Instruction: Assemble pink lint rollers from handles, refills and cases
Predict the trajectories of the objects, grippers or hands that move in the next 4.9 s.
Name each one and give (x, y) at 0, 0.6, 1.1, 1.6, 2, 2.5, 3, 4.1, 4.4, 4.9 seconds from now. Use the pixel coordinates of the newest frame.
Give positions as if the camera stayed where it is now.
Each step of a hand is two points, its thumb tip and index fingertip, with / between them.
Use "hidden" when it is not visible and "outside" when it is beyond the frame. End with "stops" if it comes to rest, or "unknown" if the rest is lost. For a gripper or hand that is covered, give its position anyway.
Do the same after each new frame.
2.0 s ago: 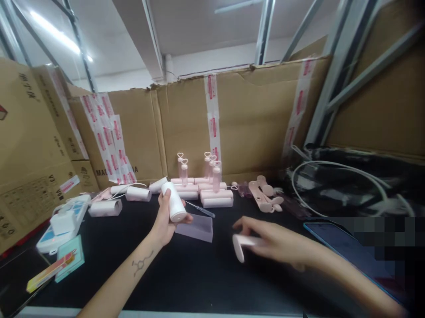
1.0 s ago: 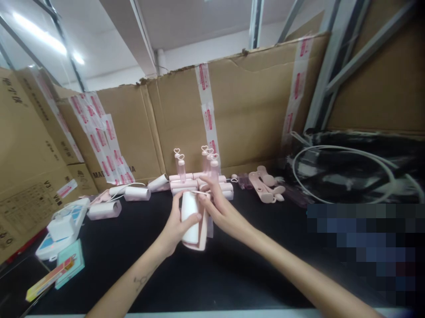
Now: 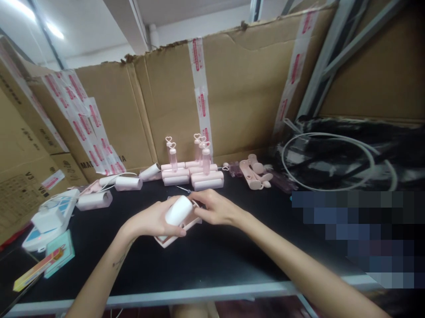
white lint roll: (179, 211) (178, 209) (162, 198) (148, 186) (156, 185) (164, 189) (162, 185) (150, 192) (147, 193) (165, 184)
pink roller frame: (182, 230) (185, 220) (176, 194) (159, 182) (163, 196) (155, 198) (157, 194) (150, 209) (149, 213) (156, 190)
translucent pink handle: (235, 170) (235, 170) (235, 170) (235, 170) (235, 170) (229, 172) (240, 161) (241, 206) stops
left hand: (185, 235)/(189, 203) (182, 227)/(187, 194) (168, 188)/(173, 182) (141, 176)/(155, 170) (141, 175)/(156, 173) (144, 176)/(161, 173) (146, 178)/(161, 171) unknown
right hand: (197, 209)/(189, 209) (193, 210)/(183, 200) (202, 174)/(194, 164) (236, 176)/(231, 177) (240, 165)/(239, 164) (225, 176)/(225, 171) (240, 166)/(240, 161) (261, 164)/(253, 166) (250, 181)/(244, 185) (221, 191)/(212, 186)

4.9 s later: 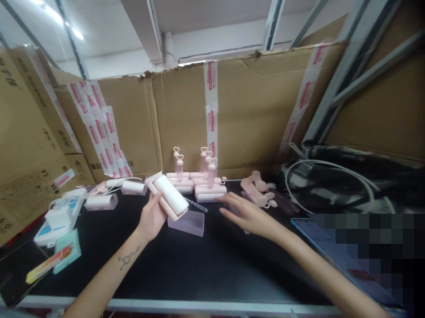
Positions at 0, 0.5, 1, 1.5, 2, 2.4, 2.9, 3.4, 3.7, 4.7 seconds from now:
white lint roll: (171, 195) (193, 219) (191, 220) (192, 227) (191, 232) (188, 238) (181, 243) (174, 241) (179, 256) (168, 253)
pink roller frame: (162, 200) (197, 209) (194, 210) (194, 218) (189, 223) (186, 230) (178, 237) (184, 244) (174, 247) (169, 245)
translucent roller case: (187, 223) (187, 223) (187, 223) (189, 233) (191, 236) (188, 242) (183, 247) (171, 242) (181, 262) (167, 258)
translucent pink handle: (243, 226) (242, 223) (236, 217) (235, 214) (210, 198) (191, 210) (198, 216) (197, 222) (183, 228) (181, 234)
left hand: (162, 190)/(163, 180) (194, 216)/(204, 203) (196, 216)/(204, 203) (196, 229)/(204, 207) (186, 236)/(189, 219) (183, 240)/(184, 225) (190, 253)/(174, 222) outside/(182, 255) (190, 258)/(162, 212) (182, 210)/(186, 237)
right hand: (223, 207)/(215, 201) (230, 205)/(227, 203) (231, 211)/(229, 204) (232, 214)/(229, 201) (204, 183)/(212, 194) (175, 199)/(188, 206) (180, 206)/(193, 214) (176, 214)/(191, 224) (189, 208)/(177, 217) (266, 191)/(259, 185)

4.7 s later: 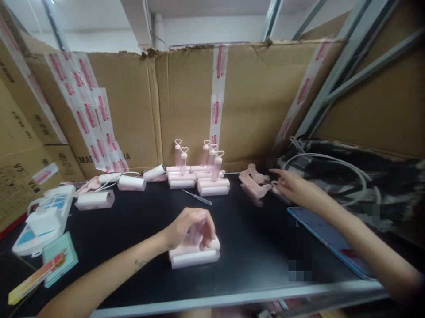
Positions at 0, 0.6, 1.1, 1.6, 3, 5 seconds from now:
white lint roll: (195, 258) (194, 259) (192, 255) hidden (174, 193) (175, 191)
pink roller frame: (194, 248) (194, 249) (197, 246) hidden (173, 186) (175, 185)
translucent roller case: (195, 264) (194, 264) (192, 259) hidden (173, 198) (175, 195)
translucent pink handle: (196, 232) (196, 227) (196, 229) hidden (177, 172) (174, 172)
pink heart-shaped cap: (274, 185) (200, 205) (198, 207) (195, 210) (178, 159) (175, 158)
white lint roll: (131, 182) (131, 182) (131, 182) (131, 182) (138, 183) (212, 216)
translucent roller case: (131, 188) (131, 188) (131, 188) (131, 188) (139, 188) (199, 191)
left hand: (205, 208)/(210, 237) (186, 212)/(200, 230) (204, 204)/(199, 234) unknown
right hand: (274, 184)/(266, 178) (194, 212)/(185, 213) (192, 218)/(186, 220) (190, 220)/(182, 219) (175, 197)/(177, 183) (207, 196)/(202, 201)

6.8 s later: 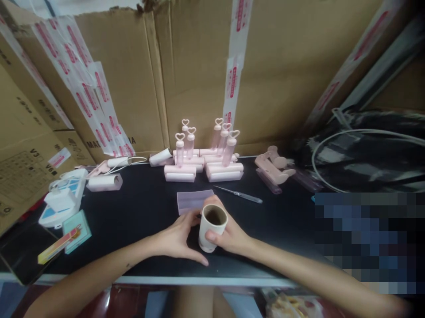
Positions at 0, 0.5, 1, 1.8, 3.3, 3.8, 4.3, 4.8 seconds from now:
white lint roll: (212, 227) (206, 228) (204, 228) (204, 231) (189, 210) (186, 206) (191, 209) (182, 202)
round pink end cap: (224, 195) (219, 205) (213, 215) hidden hidden hidden hidden hidden
pink roller frame: (279, 161) (279, 161) (279, 161) (279, 161) (279, 161) (279, 161) (264, 181) (233, 223)
translucent pink handle: hidden hidden hidden (266, 180) (264, 173) (270, 159) (254, 187) (254, 187)
left hand: (207, 267)/(207, 211) (206, 269)/(204, 209) (212, 249)/(211, 222) (210, 243)/(212, 222) (202, 235)/(180, 187) (197, 227)/(176, 182) (199, 234)/(182, 183) (188, 207)/(179, 181)
right hand: (208, 234)/(203, 217) (197, 244)/(195, 224) (208, 223)/(193, 200) (194, 234)/(187, 214) (255, 172)/(254, 163) (265, 164)/(263, 160) unknown

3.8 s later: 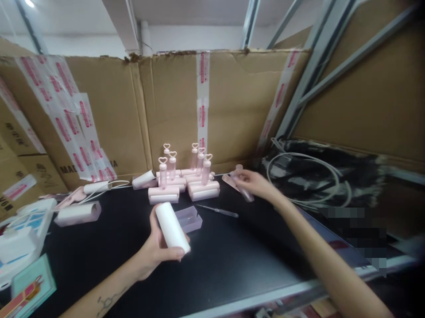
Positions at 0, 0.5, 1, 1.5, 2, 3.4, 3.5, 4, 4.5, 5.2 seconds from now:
white lint roll: (173, 230) (178, 232) (168, 225) (180, 248) (175, 241) (183, 260) (186, 265) (183, 286) (183, 280) (179, 251)
pink roller frame: (240, 172) (228, 188) hidden (176, 262) (182, 256) (197, 249) (198, 253) (186, 250) (188, 248) (200, 244)
translucent pink handle: (238, 178) (230, 203) stops
left hand: (186, 251)/(162, 205) (188, 258)/(168, 206) (176, 231)/(164, 204) (186, 267)/(181, 217) (191, 279)/(179, 212) (171, 268)/(199, 259) (178, 285)/(195, 254) (176, 301)/(183, 259) (190, 296)/(187, 249) (200, 278)/(192, 237)

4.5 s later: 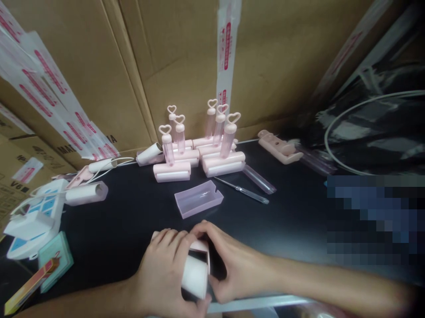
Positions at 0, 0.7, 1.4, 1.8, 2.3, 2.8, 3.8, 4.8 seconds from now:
white lint roll: (194, 276) (187, 250) outside outside (211, 205) (196, 228) (208, 238) (221, 267)
translucent roller case: (199, 199) (199, 199) (199, 199) (199, 199) (193, 206) (198, 216) (210, 239) (223, 261)
pink roller frame: (199, 246) (209, 251) outside outside (208, 178) (190, 212) (208, 224) (206, 258)
translucent pink handle: (260, 179) (260, 179) (260, 179) (260, 179) (260, 179) (260, 179) (239, 195) (215, 220)
left hand: (202, 294)/(199, 240) (214, 293)/(204, 230) outside outside/(219, 296) (197, 227)/(173, 190) unknown
right hand: (216, 279)/(192, 238) (211, 263)/(194, 227) outside outside/(212, 270) (210, 203)/(198, 167) (187, 224)/(183, 206) (236, 217)/(222, 203) (217, 231)/(216, 237)

